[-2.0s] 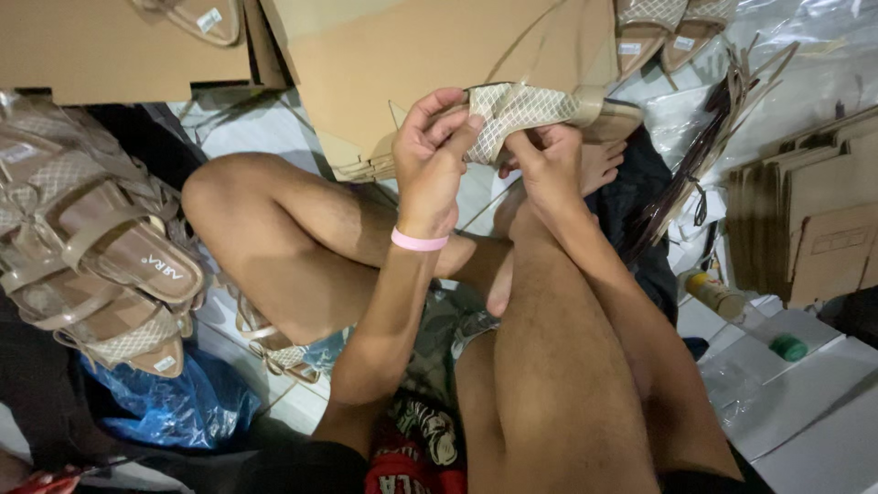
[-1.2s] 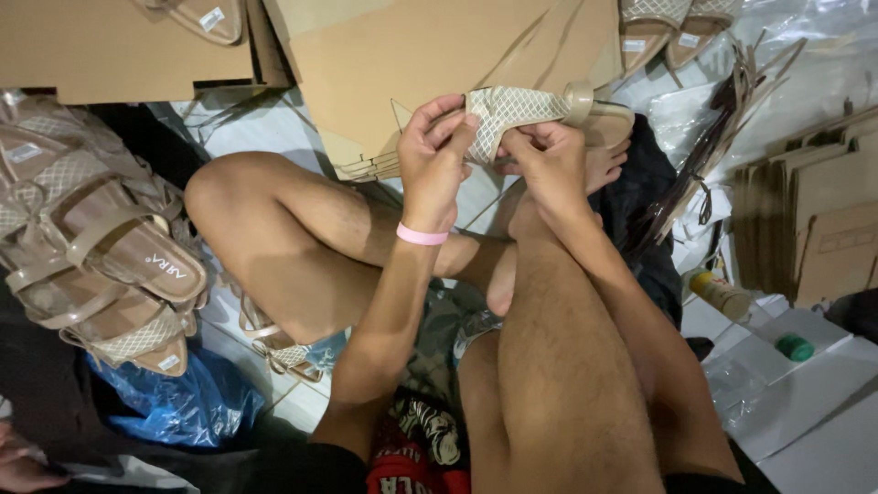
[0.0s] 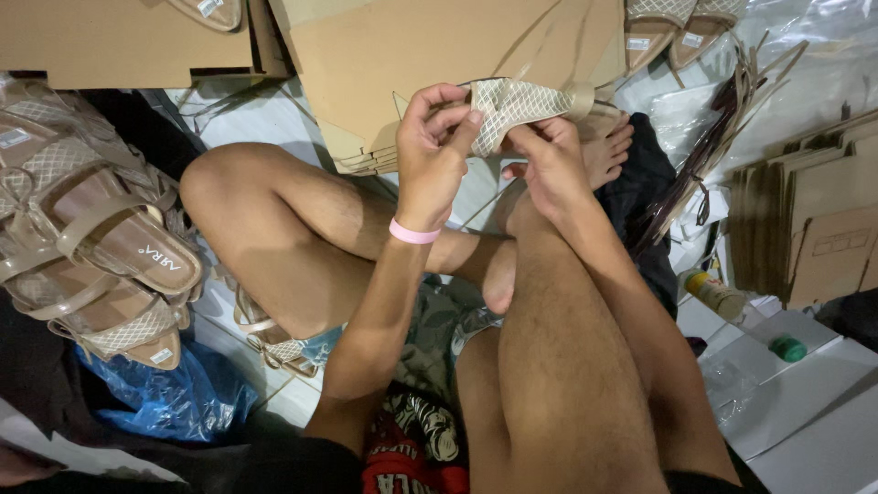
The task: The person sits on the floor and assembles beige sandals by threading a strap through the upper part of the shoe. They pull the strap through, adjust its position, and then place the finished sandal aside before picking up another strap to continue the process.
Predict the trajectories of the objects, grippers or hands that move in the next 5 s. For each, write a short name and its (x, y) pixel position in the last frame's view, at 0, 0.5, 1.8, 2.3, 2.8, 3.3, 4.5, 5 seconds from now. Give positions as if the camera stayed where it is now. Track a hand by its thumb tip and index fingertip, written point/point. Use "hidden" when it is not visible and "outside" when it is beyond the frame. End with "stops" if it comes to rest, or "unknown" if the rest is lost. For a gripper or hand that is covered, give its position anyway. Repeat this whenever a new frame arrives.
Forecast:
beige sandal with quilted upper: (532, 107) (529, 110) (471, 84) (469, 88) (464, 85) (459, 67) (454, 69) (438, 80)
thin beige strap: (535, 48) (541, 53) (588, 69) (589, 81) (597, 78) (508, 90) (598, 53) (604, 20)
left hand: (478, 114)/(462, 93) (475, 118)/(447, 117) (478, 114)/(477, 101) (479, 101)/(484, 94) (466, 98)/(471, 87) (456, 84)/(457, 71) (457, 104)/(461, 84) (439, 119)/(447, 105)
right hand: (511, 123)/(502, 120) (508, 125)/(497, 127) (516, 101)/(521, 93) (508, 104)/(513, 96) (507, 75)/(510, 53) (501, 71)/(509, 60) (510, 75)/(516, 66) (469, 71)/(477, 50)

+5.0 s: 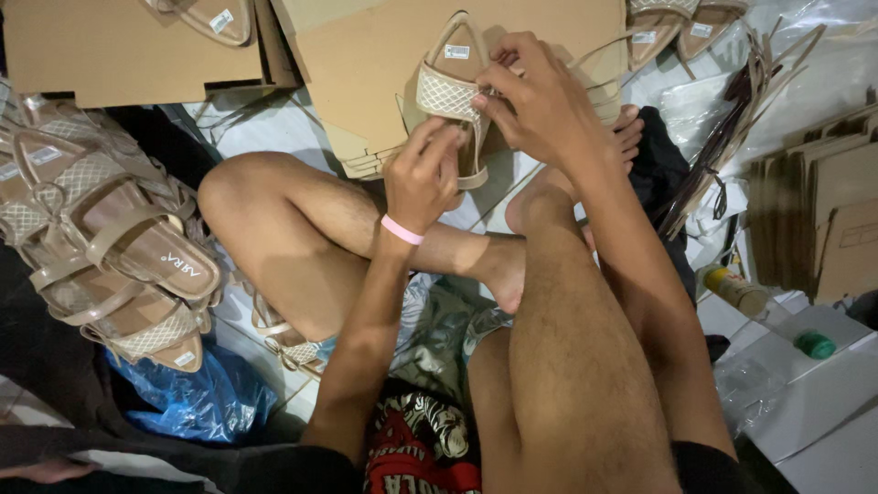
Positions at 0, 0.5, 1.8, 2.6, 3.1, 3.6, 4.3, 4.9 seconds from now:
beige sandal with quilted upper: (450, 110) (456, 130) (478, 175) (495, 184) (481, 163) (477, 161) (481, 166) (485, 174)
thin beige strap: (597, 52) (582, 81) (567, 140) (529, 188) (525, 165) (508, 153) (516, 163) (521, 165)
left hand: (452, 144)/(459, 131) (454, 166)/(453, 159) (483, 183)/(492, 175) (514, 196)/(503, 183) (495, 175)/(498, 175) (489, 174)/(494, 172) (493, 174)/(494, 172) (500, 182)/(497, 183)
right hand: (477, 101)/(485, 82) (477, 111)/(485, 92) (512, 170)/(511, 158) (540, 189)/(541, 184) (535, 172)/(534, 155) (507, 159)/(512, 148) (520, 168)/(520, 160) (521, 170)/(524, 166)

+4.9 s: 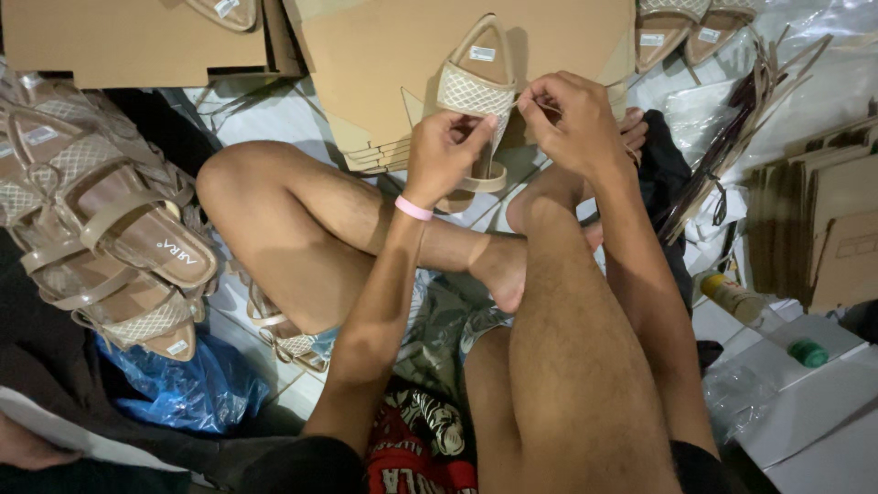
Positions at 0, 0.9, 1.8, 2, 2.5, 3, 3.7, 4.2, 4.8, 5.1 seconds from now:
thin beige strap: (524, 96) (537, 101) (607, 136) (609, 141) (617, 137) stops
left hand: (494, 121)/(491, 125) (500, 124)/(499, 118) (502, 121)/(505, 111) (501, 127)/(507, 110) (506, 120)/(508, 114) (503, 135)/(511, 122) (511, 122)/(514, 113) (512, 123)/(516, 117) (519, 127)/(516, 129) (517, 132)/(518, 126)
right hand: (524, 102)/(528, 99) (524, 97)/(524, 96) (515, 101)/(523, 99) (511, 105)/(520, 104) (518, 105)/(524, 97) (517, 113)/(524, 105) (521, 114)/(527, 106) (523, 128)/(525, 107) (524, 132)/(527, 122) (524, 133)/(528, 125)

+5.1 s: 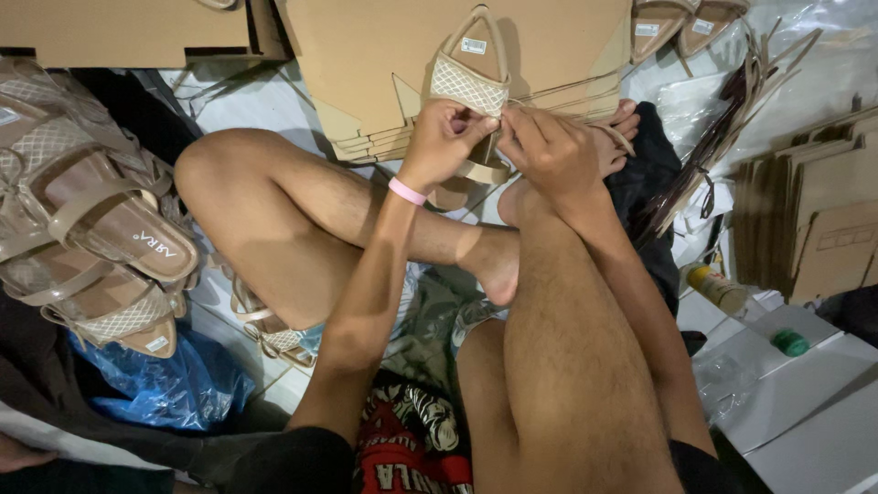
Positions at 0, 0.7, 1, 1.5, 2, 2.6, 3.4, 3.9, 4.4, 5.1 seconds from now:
beige sandal with quilted upper: (466, 104) (468, 106) (470, 111) (469, 108) (472, 109) (467, 113) (456, 124) (460, 128) (461, 122) (455, 121)
thin beige strap: (604, 128) (605, 130) (603, 130) (607, 123) (603, 125) (596, 132) (582, 143) (581, 146) (587, 141) (579, 140)
left hand: (503, 118)/(504, 112) (503, 115)/(508, 107) (501, 120)/(504, 114) (507, 121)/(509, 115) (500, 118)/(498, 112) (502, 124)/(503, 122) (491, 133)/(498, 127) (491, 138)/(492, 130) (497, 131)/(502, 125) (489, 122)/(495, 122)
right hand: (510, 120)/(513, 111) (507, 126)/(509, 113) (507, 128)/(513, 120) (512, 124)/(516, 113) (508, 130)/(512, 117) (509, 129)/(514, 125) (501, 141)/(501, 129) (498, 141)/(500, 131) (503, 140)/(505, 128) (496, 130)/(505, 124)

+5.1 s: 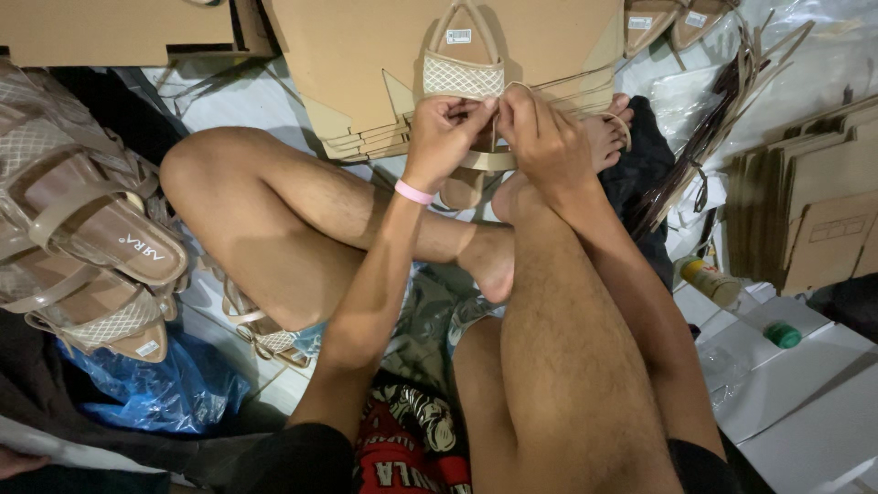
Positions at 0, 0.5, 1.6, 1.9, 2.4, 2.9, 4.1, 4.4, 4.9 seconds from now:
beige sandal with quilted upper: (461, 96) (460, 99) (457, 107) (469, 85) (472, 89) (470, 95) (573, 88) (574, 86) (565, 89)
thin beige strap: (593, 114) (589, 117) (572, 126) (564, 66) (544, 63) (555, 57) (723, 124) (564, 4) (559, 57)
left hand: (497, 97)/(503, 97) (491, 92)/(500, 100) (482, 98)/(493, 103) (489, 71)/(502, 77) (479, 130)/(473, 121) (480, 106)/(500, 85) (532, 103)/(541, 85) (529, 82)/(532, 66) (532, 76)/(538, 65)
right hand: (504, 106)/(514, 99) (506, 110)/(516, 104) (497, 116)/(506, 113) (507, 113)/(516, 105) (532, 80)/(522, 67) (607, 38)/(598, 25) (712, 118)/(746, 101) (695, 115)/(724, 87) (570, 67)/(582, 48)

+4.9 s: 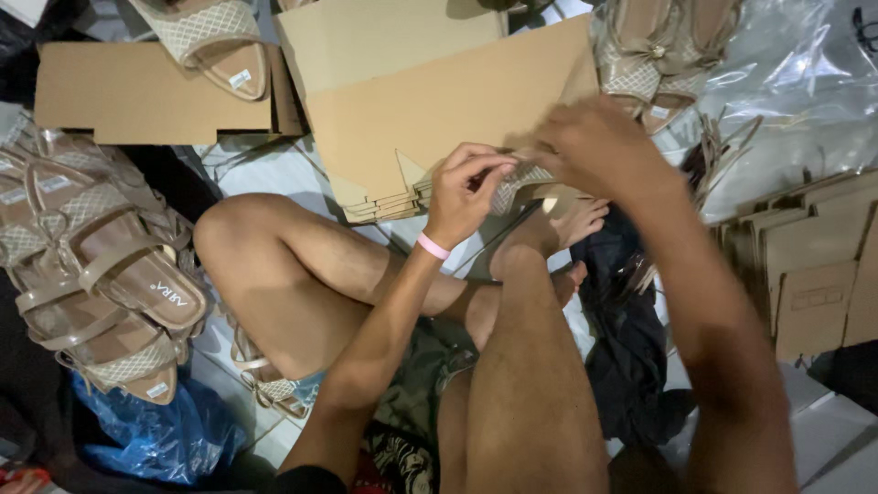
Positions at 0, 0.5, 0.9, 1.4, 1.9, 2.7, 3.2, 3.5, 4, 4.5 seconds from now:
thin beige strap: (528, 154) (575, 219) (558, 147) (544, 117) (523, 113) (537, 137) (582, 182) (567, 233) (603, 207) (500, 212)
left hand: (505, 169)/(510, 160) (518, 174)/(523, 165) (520, 164)/(526, 159) (520, 171)/(523, 167) (517, 171)/(521, 166) (528, 191)/(530, 186) (512, 159)/(515, 156) (516, 160)/(520, 153) (516, 162)/(519, 155) (518, 165)/(518, 160)
right hand: (537, 162)/(548, 147) (611, 252)/(604, 266) (609, 112)/(593, 110) (588, 89)/(572, 87) (543, 136)/(536, 122) (558, 153)/(556, 144) (639, 199)/(624, 204) (613, 295)/(600, 298) (590, 241)/(597, 232) (510, 227)/(506, 221)

